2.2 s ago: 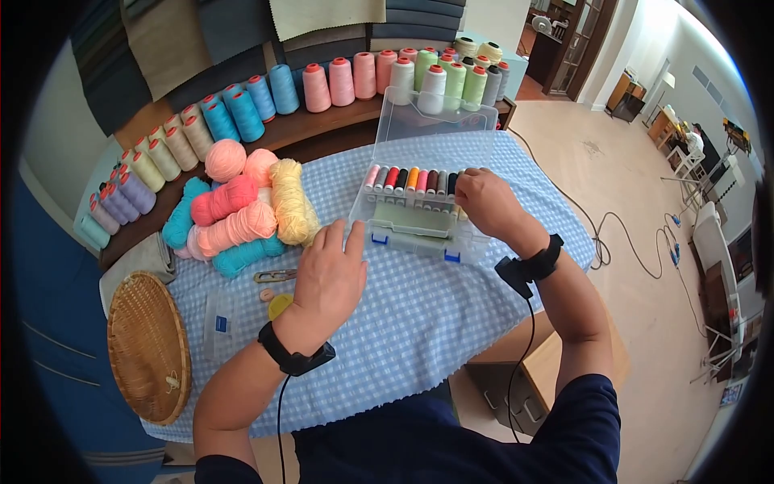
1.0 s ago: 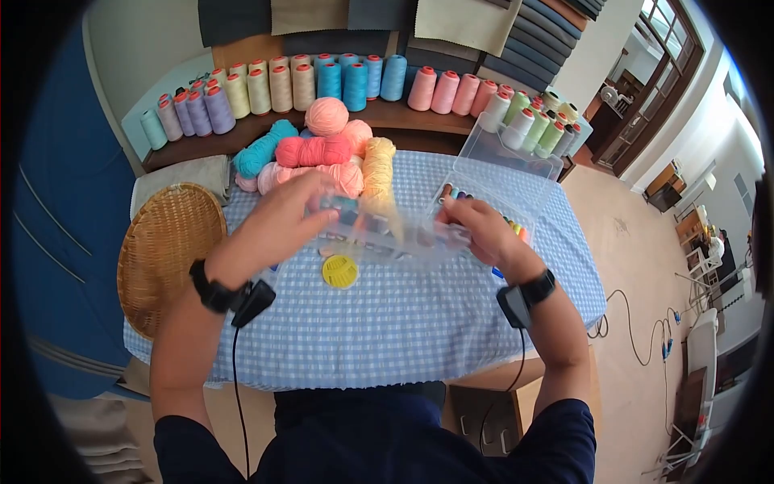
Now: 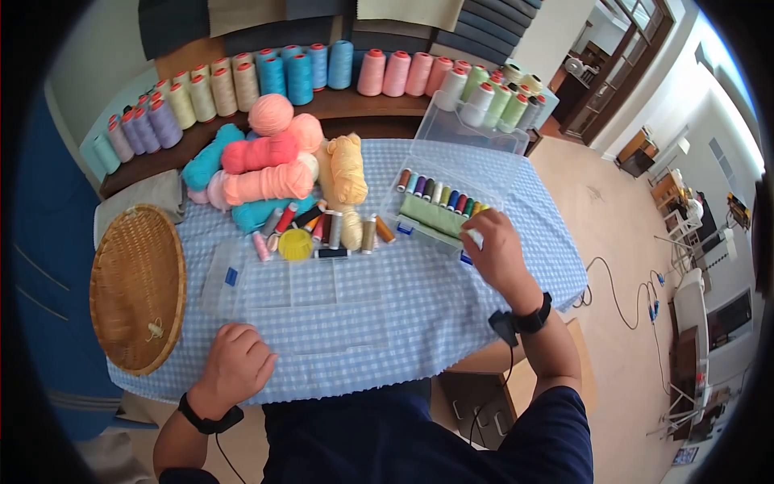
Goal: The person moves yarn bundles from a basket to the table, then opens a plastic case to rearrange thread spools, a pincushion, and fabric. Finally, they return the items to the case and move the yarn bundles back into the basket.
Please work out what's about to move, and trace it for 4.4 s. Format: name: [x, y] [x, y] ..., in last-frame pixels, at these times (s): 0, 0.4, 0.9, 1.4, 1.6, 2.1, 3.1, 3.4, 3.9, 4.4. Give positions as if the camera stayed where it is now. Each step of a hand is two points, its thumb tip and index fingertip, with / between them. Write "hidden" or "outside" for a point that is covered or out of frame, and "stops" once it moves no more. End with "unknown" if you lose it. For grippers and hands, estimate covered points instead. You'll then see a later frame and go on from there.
large clear case with blue latches: [450, 200] [450, 200] [450, 200] [450, 200] [450, 200] [450, 200] [465, 137] [474, 127] [508, 202] [472, 204]
folded green cloth: [432, 218] [431, 217] [429, 217] [386, 205] [361, 161] [354, 192] stops
left hand: [272, 359]/[264, 359] [294, 359]/[284, 357] [299, 364]/[291, 361] [296, 368]/[292, 364] [296, 367]/[290, 366] [294, 368]/[292, 366] [294, 367]/[292, 364] [295, 367]/[292, 366] [296, 367]/[294, 365] [302, 366]/[302, 361]
right hand: [465, 238]/[466, 230] [452, 231]/[452, 218] [452, 237]/[455, 230] [414, 201]/[418, 192] [385, 166]/[388, 156] [514, 177]/[531, 181] [498, 140]/[506, 143] [518, 145]/[525, 145] [555, 214]/[542, 220] [534, 229]/[540, 230]

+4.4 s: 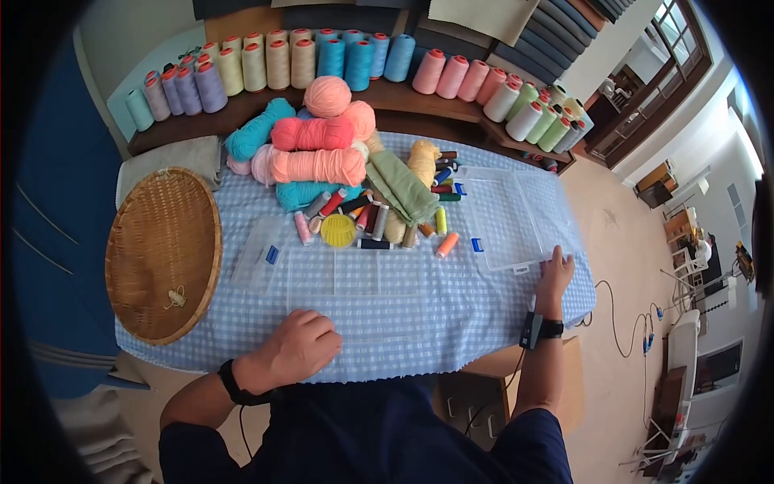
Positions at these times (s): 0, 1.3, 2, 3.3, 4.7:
navy thread spool: [375, 244] [391, 285] [378, 282] stops
salmon thread spool: [447, 244] [405, 274] [389, 266] stops
grey thread spool: [380, 223] [380, 223] [382, 218] [401, 281] [398, 270]
olive thread spool: [409, 236] [409, 236] [409, 234] [406, 280] [406, 280]
left hand: [333, 350]/[334, 345] [394, 301]/[384, 279] [384, 230]/[375, 215] [399, 292]/[393, 278] [331, 282]/[328, 273]
right hand: [557, 247]/[561, 248] [404, 298]/[404, 271] [410, 245]/[415, 224] [425, 267]/[427, 260] [348, 299]/[346, 286]

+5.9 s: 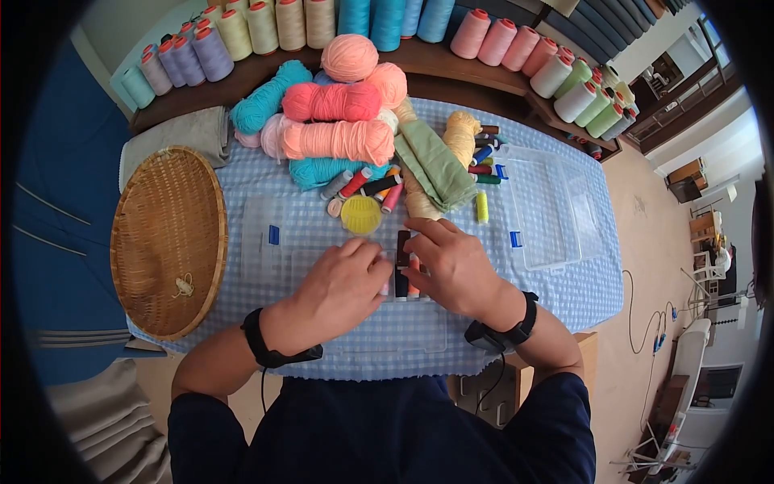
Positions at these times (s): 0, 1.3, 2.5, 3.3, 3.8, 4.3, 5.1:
dark brown thread spool: [403, 246] [380, 282] stops
lime thread spool: [481, 207] [491, 218] [309, 281] stops
red thread spool: [354, 184] [354, 184] [354, 184] [347, 202] [315, 271] [312, 285] [313, 284]
black thread spool: [380, 185] [380, 185] [380, 185] [373, 189] [344, 235] [323, 285] [325, 282]
orange thread spool: [384, 187] [384, 187] [384, 187] [384, 187] [384, 187] [384, 187] [390, 207]
left hand: [379, 291]/[384, 270] [362, 256]/[362, 248] [296, 285]/[294, 274] [343, 213]/[337, 192] [318, 283]/[313, 266] [310, 292]/[306, 273] [314, 312]/[312, 272]
right hand: [411, 277]/[412, 251] [491, 231]/[495, 220] [334, 293]/[331, 277] [394, 196]/[392, 187] [361, 255]/[363, 242] [332, 296]/[338, 279] [390, 193]/[394, 185]

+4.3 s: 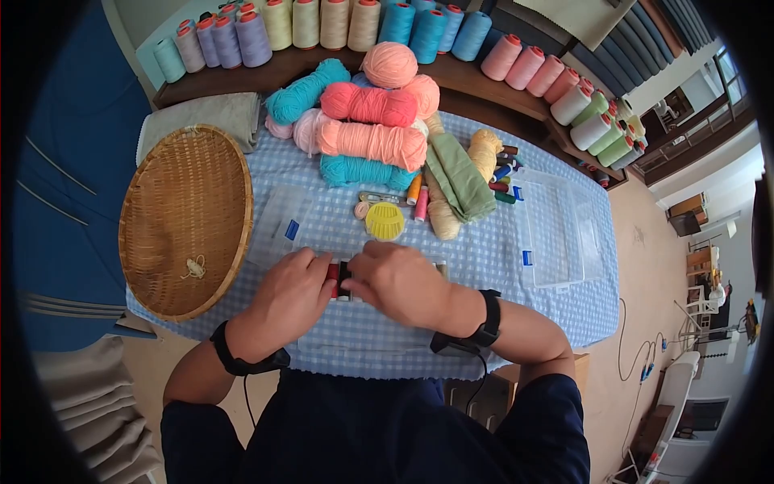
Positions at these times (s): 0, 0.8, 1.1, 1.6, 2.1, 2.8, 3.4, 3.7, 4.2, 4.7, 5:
small clear box with blue latch: [281, 226] [281, 226] [281, 226] [281, 226] [286, 224] [296, 212] [295, 215] [298, 215] [295, 211] stops
metal thread snips: [381, 198] [381, 198] [381, 198] [380, 199] [378, 200] [368, 218] [343, 223] [346, 223] [310, 227] [290, 213] [289, 204]
orange thread spool: [414, 189] [416, 209] [417, 219] [411, 235] stops
left hand: [330, 286]/[328, 267] [332, 306]/[336, 266] [331, 302]/[337, 256] [331, 297]/[334, 260] [283, 257]/[281, 218] [306, 231]/[292, 200] [306, 236]/[297, 224] [305, 230]/[300, 220] [286, 210]/[281, 203] [278, 201]/[275, 199] [278, 203]/[276, 200]
right hand: [354, 292]/[362, 275] [415, 199]/[419, 192] [418, 226]/[424, 216] [412, 218]/[414, 213] [404, 207]/[410, 201] [394, 224]/[403, 220] [374, 226]/[376, 218] [380, 224]/[386, 217] [349, 218]/[345, 210] [325, 212]/[323, 205] [351, 201]/[343, 192]

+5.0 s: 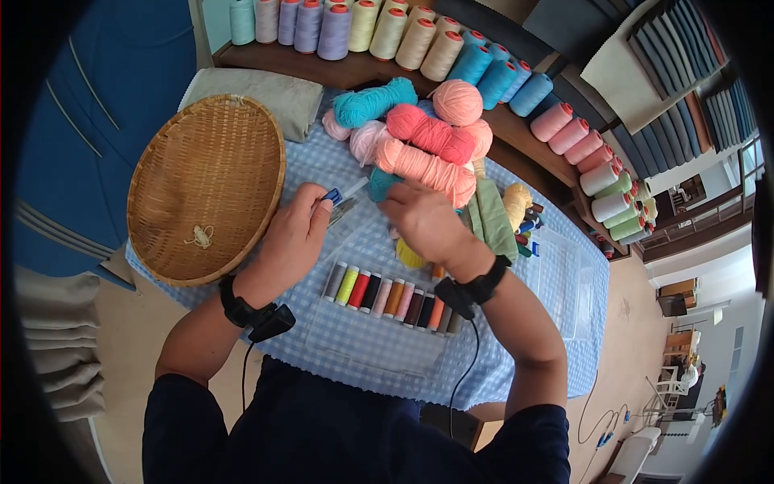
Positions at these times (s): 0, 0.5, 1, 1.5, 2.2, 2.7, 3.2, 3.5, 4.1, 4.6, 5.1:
small clear box with blue latch: [341, 212] [343, 212] [340, 210] [342, 209] [355, 232] [389, 296] [403, 325] [408, 331] [410, 347] [375, 351] [371, 340]
small round pink button: hidden hidden hidden [365, 213] hidden hidden hidden hidden hidden hidden [396, 368]
left hand: [326, 204]/[323, 199] [329, 205]/[325, 201] [327, 205]/[325, 200] [331, 213]/[327, 206] [337, 248]/[335, 225] [383, 295]/[381, 283] [390, 341]/[399, 313] [383, 350]/[394, 322] [373, 367]/[393, 343] [339, 366]/[349, 357] [334, 352]/[336, 346]
right hand: [394, 221]/[388, 210] [399, 238]/[406, 235] [365, 217]/[373, 203] [373, 215]/[381, 214] [383, 250]/[365, 223] [399, 318]/[387, 282] [412, 342]/[416, 323] [411, 352]/[410, 321] [409, 364]/[411, 338] [378, 378]/[384, 355] [419, 270]/[419, 247]

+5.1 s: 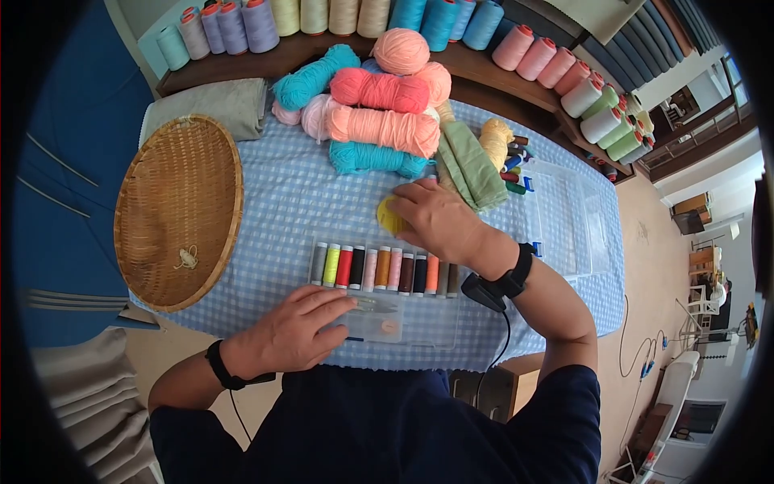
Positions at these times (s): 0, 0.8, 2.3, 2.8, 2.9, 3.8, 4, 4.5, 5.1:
clear divided plastic tray: [382, 295] [384, 294] [374, 310] [372, 317] [371, 315] [376, 235] [388, 217] [386, 198] [387, 206]
large clear case with blue latches: [568, 223] [568, 223] [565, 230] [580, 252] [576, 260] [382, 277] stops
round yellow needle case: [392, 215] [436, 314] [515, 264] stops
left hand: [332, 338]/[331, 333] [312, 313]/[310, 280] [308, 264]/[315, 241] [298, 267]/[306, 241] [290, 260]/[299, 233] [274, 191]/[284, 170] [300, 163]/[307, 143] [318, 141]/[319, 133] [331, 131]/[350, 99]
right hand: [403, 233]/[397, 210] [444, 340]/[436, 318] [605, 270]/[596, 269] [627, 290]/[620, 283] [632, 294]/[627, 282] [450, 206]/[450, 186] [458, 208]/[452, 191] [445, 261]/[462, 217] [443, 264]/[457, 251]

